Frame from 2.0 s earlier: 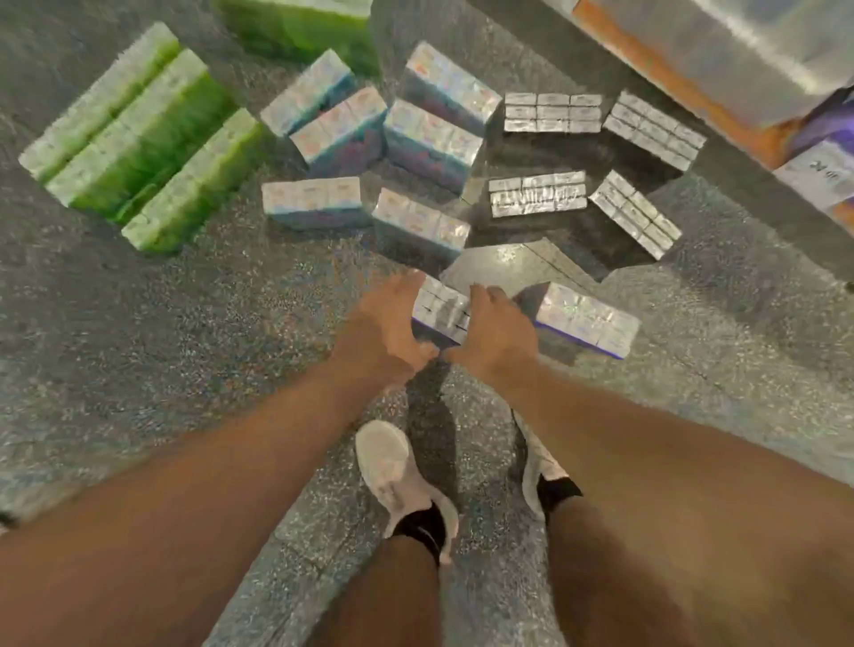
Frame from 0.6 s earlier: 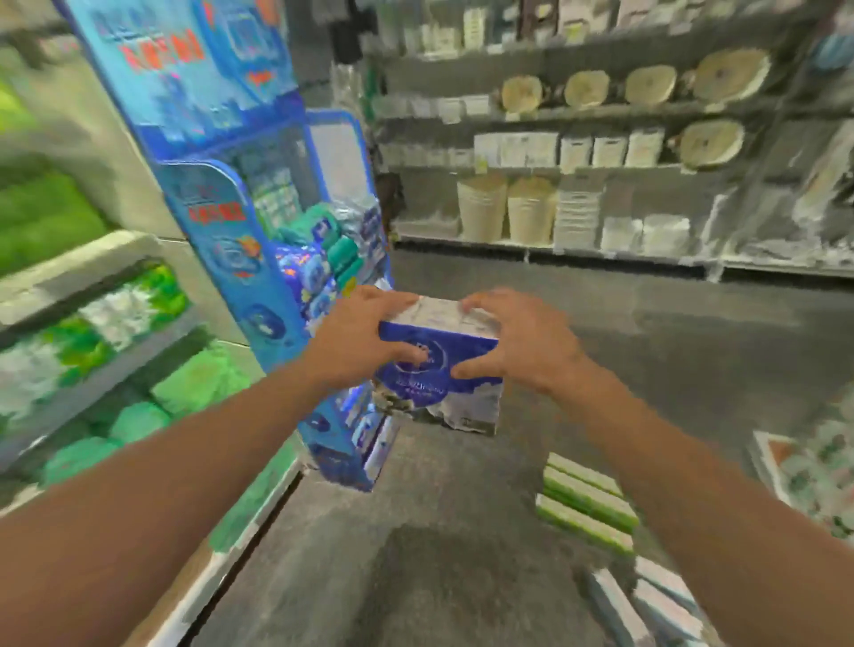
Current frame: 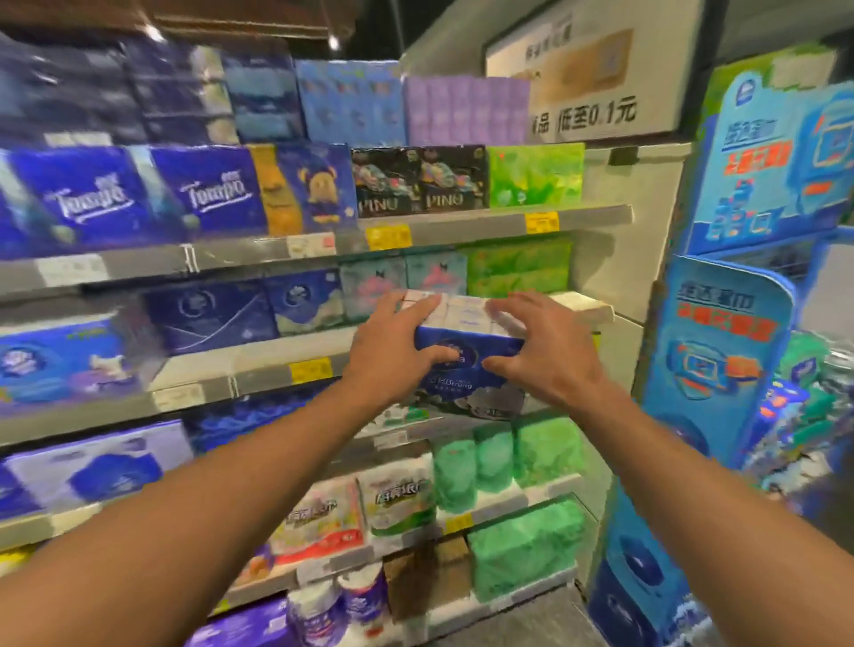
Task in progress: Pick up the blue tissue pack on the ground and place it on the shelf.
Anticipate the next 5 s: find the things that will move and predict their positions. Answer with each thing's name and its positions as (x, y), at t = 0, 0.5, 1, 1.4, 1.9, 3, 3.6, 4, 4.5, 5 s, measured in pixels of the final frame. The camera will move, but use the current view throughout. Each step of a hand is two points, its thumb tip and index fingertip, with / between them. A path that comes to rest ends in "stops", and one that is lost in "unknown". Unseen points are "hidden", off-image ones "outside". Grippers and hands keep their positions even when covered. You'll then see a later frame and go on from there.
blue Vinda tissue pack: (467, 355) (365, 292) (315, 318) (310, 315) (307, 312) hidden hidden hidden hidden hidden
left hand: (459, 348)/(438, 291) (355, 305)/(336, 263) (306, 304)/(284, 286) (299, 303)/(278, 282) (294, 312)/(277, 279) outside unknown
right hand: (484, 362)/(488, 306) (389, 309)/(386, 271) (333, 310)/(338, 283) (320, 316)/(334, 293) (318, 314)/(325, 272) outside unknown

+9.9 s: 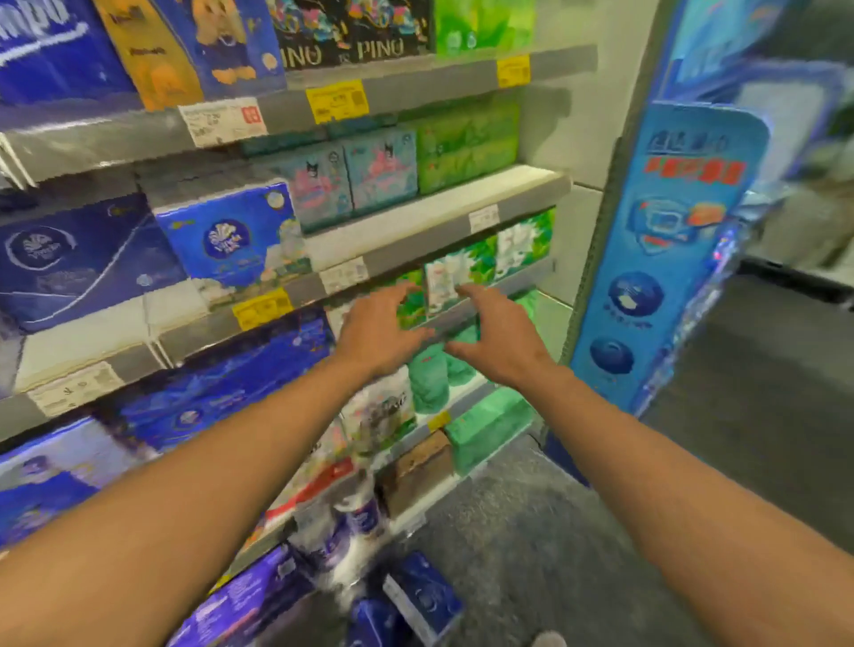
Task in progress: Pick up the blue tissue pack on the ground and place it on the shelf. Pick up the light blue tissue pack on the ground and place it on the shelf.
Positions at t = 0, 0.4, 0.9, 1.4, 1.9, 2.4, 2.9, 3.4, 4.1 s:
light blue tissue pack: hidden outside outside outside outside outside outside outside (518, 161)
left hand: (436, 331)/(418, 287) outside unknown
right hand: (443, 344)/(460, 288) outside unknown

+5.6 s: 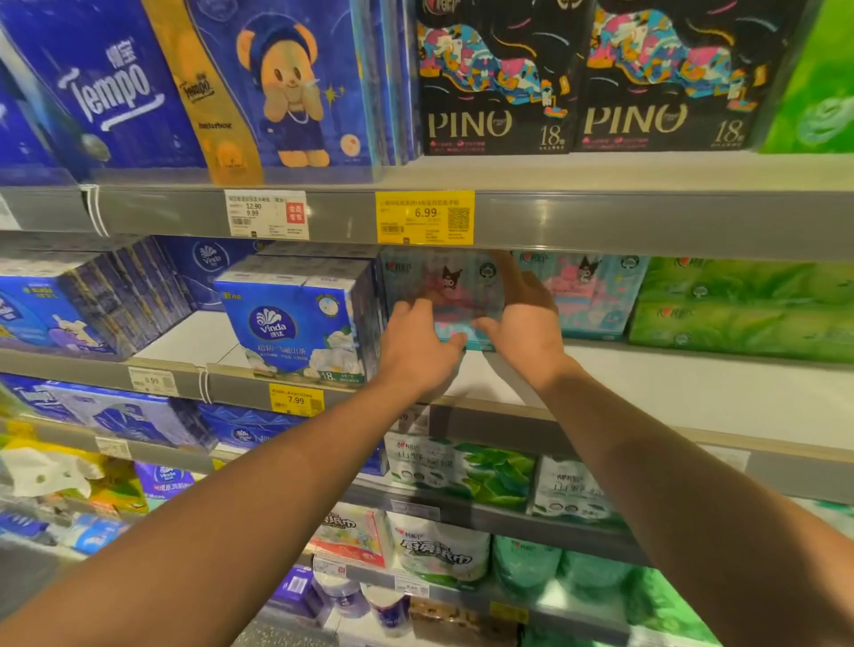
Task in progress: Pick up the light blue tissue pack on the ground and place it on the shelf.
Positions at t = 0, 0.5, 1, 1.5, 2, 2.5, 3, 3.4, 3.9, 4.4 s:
left hand: (464, 332)/(434, 314) (540, 414)/(537, 375) unknown
right hand: (478, 320)/(489, 250) (571, 448)/(624, 375) unknown

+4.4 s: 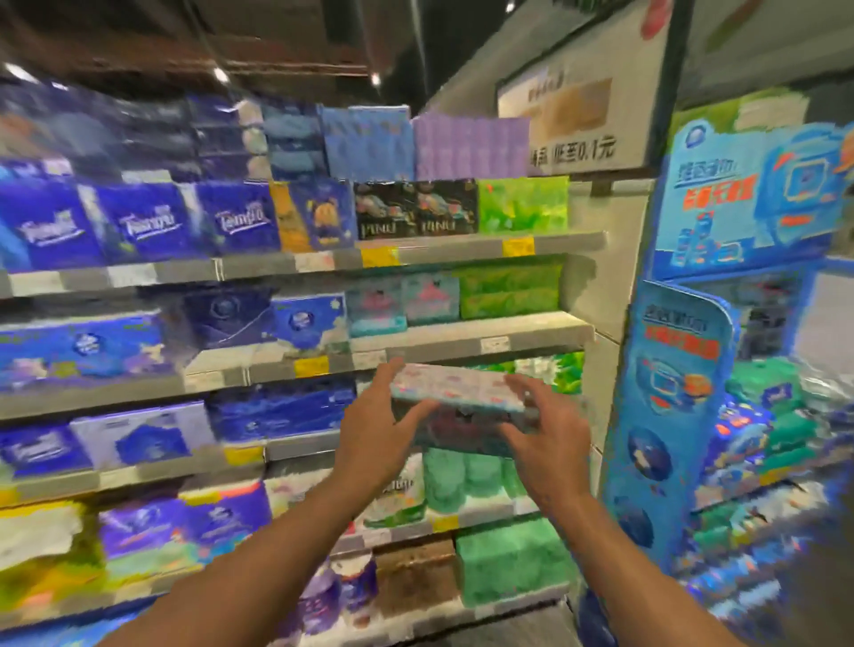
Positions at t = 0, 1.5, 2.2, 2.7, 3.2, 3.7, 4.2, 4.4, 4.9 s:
light blue tissue pack: (458, 406) (380, 311) (373, 316) stops
left hand: (435, 398)/(406, 361) (383, 311)/(367, 290) (492, 417)/(495, 396) outside unknown
right hand: (496, 430)/(507, 380) (392, 301)/(403, 280) (506, 433)/(528, 408) outside unknown

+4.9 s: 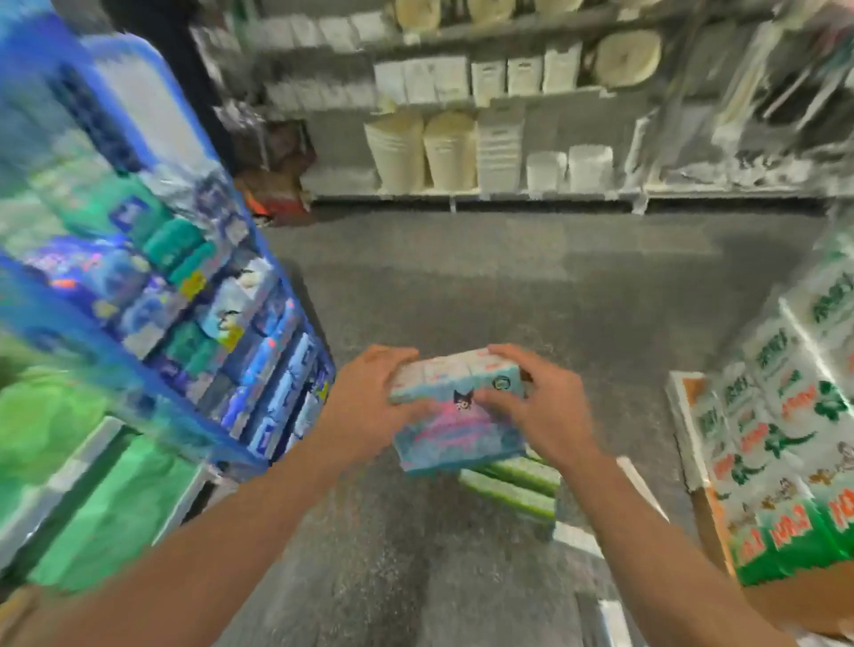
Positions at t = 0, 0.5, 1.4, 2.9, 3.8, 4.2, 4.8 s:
light blue tissue pack: (458, 410) outside outside outside hidden hidden hidden
left hand: (442, 411)/(417, 358) outside outside outside outside (597, 594)/(600, 578) (595, 614)/(620, 606)
right hand: (476, 400)/(488, 354) outside outside outside outside (607, 621)/(636, 620) (611, 646)/(625, 638)

